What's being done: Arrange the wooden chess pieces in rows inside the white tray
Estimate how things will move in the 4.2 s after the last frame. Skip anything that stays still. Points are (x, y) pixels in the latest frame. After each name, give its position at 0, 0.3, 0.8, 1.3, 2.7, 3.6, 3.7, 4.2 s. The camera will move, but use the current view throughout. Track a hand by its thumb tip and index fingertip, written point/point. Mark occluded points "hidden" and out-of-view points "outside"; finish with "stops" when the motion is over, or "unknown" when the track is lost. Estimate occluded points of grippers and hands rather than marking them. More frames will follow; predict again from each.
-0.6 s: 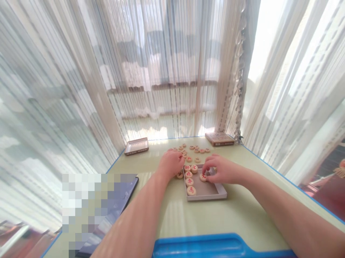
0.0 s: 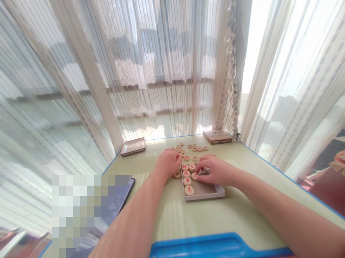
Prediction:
round wooden chess piece with red character: hidden hidden hidden (214, 162) (213, 160) (214, 150) (216, 149) (214, 157)
left hand: (179, 157)/(178, 163) (179, 157)/(179, 162) (179, 157)/(180, 161) (176, 160)/(181, 161) (172, 162)/(181, 162) (173, 157)/(178, 158) (169, 156)/(175, 155) (157, 156)/(161, 149)
right hand: (197, 177)/(198, 176) (196, 177)/(197, 176) (197, 177)/(197, 175) (215, 152)/(210, 152) (215, 162)/(211, 161) (214, 151)/(215, 153) (216, 149)/(218, 152) (210, 151)/(212, 155)

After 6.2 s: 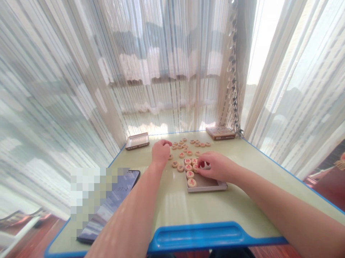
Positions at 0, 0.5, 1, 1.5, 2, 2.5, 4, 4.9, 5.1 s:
round wooden chess piece with red character: (215, 153) (215, 153) (214, 154) (207, 175) (204, 176) (199, 177) stops
left hand: (167, 147)/(172, 145) (179, 155)/(182, 155) (183, 155)/(183, 154) (181, 154)/(181, 155) (181, 154)/(181, 149) (182, 154)/(181, 151) (180, 148)/(182, 145) (182, 153)/(181, 151) (184, 148)/(183, 145)
right hand: (198, 170)/(201, 169) (220, 150)/(216, 148) (214, 154)/(213, 153) (208, 178)/(210, 174) (207, 178)/(207, 175) (204, 178)/(204, 177) (204, 151)/(202, 142) (204, 149)/(202, 151) (204, 152)/(203, 148)

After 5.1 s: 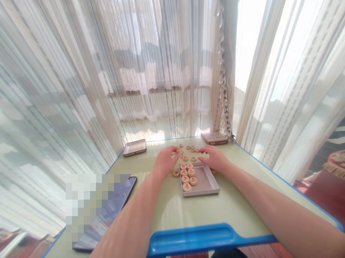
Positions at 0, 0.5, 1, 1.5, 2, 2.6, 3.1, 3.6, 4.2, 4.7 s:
round wooden chess piece with red character: (178, 153) (188, 157) (190, 158) (191, 158) (191, 158) (199, 171) (201, 173) (201, 173) (200, 174) (194, 180)
left hand: (180, 154)/(179, 151) (189, 157)/(187, 153) (191, 159)/(188, 149) (191, 159)/(189, 154) (187, 157)/(188, 153) (177, 154)/(178, 153) (176, 156)/(179, 155) (177, 157)/(179, 157) (177, 157)/(180, 159) (179, 158)/(181, 160)
right hand: (199, 157)/(198, 153) (193, 160)/(191, 155) (193, 160)/(191, 157) (193, 160)/(191, 156) (193, 161)/(192, 158) (201, 172)/(199, 170) (202, 175)/(200, 173) (202, 175)/(201, 173) (202, 175)/(200, 173) (198, 182)/(197, 178)

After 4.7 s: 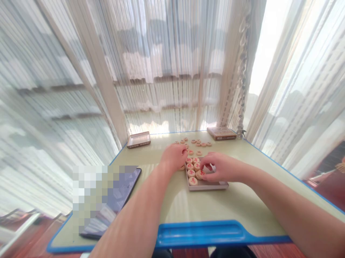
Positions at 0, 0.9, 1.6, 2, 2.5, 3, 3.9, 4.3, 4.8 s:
round wooden chess piece with red character: hidden hidden hidden hidden hidden (207, 145) (211, 149) (209, 165) (211, 167)
left hand: (185, 151)/(186, 154) (186, 153)/(187, 156) (182, 153)/(187, 153) (180, 156)/(191, 153) (178, 152)/(186, 148) (179, 152)/(186, 149) (176, 156)/(186, 155) (177, 157)/(186, 156) (177, 154)/(186, 154)
right hand: (205, 177)/(203, 173) (202, 176)/(203, 173) (202, 176)/(204, 174) (204, 158)/(206, 162) (209, 143)/(205, 145) (209, 146)/(203, 146) (210, 152)/(208, 150) (210, 166)/(206, 165) (214, 168)/(204, 164)

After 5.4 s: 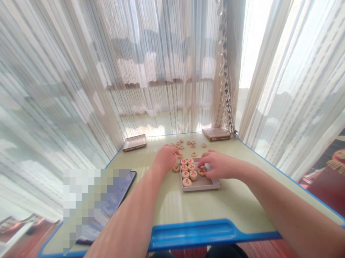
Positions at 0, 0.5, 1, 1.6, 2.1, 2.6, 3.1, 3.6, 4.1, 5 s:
round wooden chess piece with red character: (202, 171) (202, 178) (200, 182) (197, 183) stops
round wooden chess piece with red character: hidden hidden hidden hidden hidden hidden hidden hidden (179, 158) (190, 152)
left hand: (171, 155)/(179, 156) (171, 155)/(179, 157) (172, 155)/(179, 157) (173, 155)/(179, 157) (173, 156)/(180, 157) (174, 156)/(180, 157) (174, 156)/(180, 158) (178, 155)/(183, 152) (179, 157)/(182, 157) (192, 156)/(189, 147)
right hand: (206, 174)/(199, 169) (207, 176)/(204, 177) (206, 180)/(205, 182) (205, 183)/(203, 182) (203, 182)/(200, 182) (204, 183)/(200, 183) (203, 184)/(200, 184) (203, 183)/(200, 184) (201, 158)/(196, 154) (196, 156)/(192, 151)

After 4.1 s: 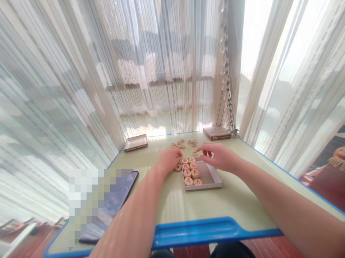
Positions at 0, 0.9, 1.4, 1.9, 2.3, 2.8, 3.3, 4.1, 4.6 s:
round wooden chess piece with red character: (181, 157) (191, 151) (193, 151) (194, 152) (195, 153) (195, 155) (196, 160) (198, 179) (197, 179)
left hand: (180, 156)/(183, 156) (193, 155)/(190, 145) (195, 155)/(192, 144) (196, 155)/(194, 146) (194, 156)/(193, 144) (194, 155)/(194, 146) (184, 150)/(187, 144) (183, 151)/(186, 147) (184, 152)/(186, 149)
right hand: (202, 156)/(197, 153) (197, 155)/(194, 150) (196, 156)/(196, 151) (197, 156)/(196, 152) (198, 157)/(196, 152) (198, 159)/(197, 153) (199, 165)/(198, 160) (204, 185)/(203, 179) (203, 183)/(201, 178)

